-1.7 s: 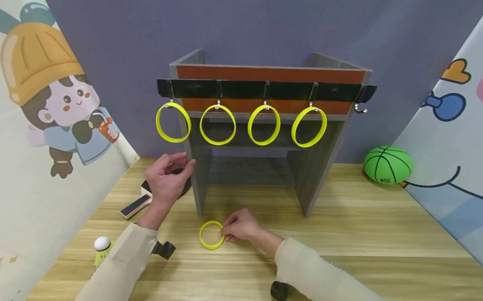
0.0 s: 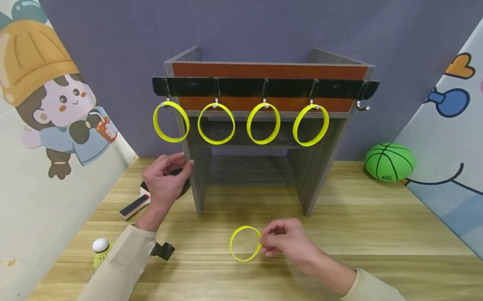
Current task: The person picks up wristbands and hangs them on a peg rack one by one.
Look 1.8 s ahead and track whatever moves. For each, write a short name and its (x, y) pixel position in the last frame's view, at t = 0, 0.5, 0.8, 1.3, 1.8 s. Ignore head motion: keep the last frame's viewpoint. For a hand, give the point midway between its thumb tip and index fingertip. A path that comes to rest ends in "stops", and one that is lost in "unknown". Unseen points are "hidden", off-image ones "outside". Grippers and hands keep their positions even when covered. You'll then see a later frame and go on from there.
yellow wristband: (246, 243) (288, 225) (316, 202) (351, 169) (375, 131)
right hand: (263, 242) (306, 225) (336, 205) (370, 174) (394, 136)

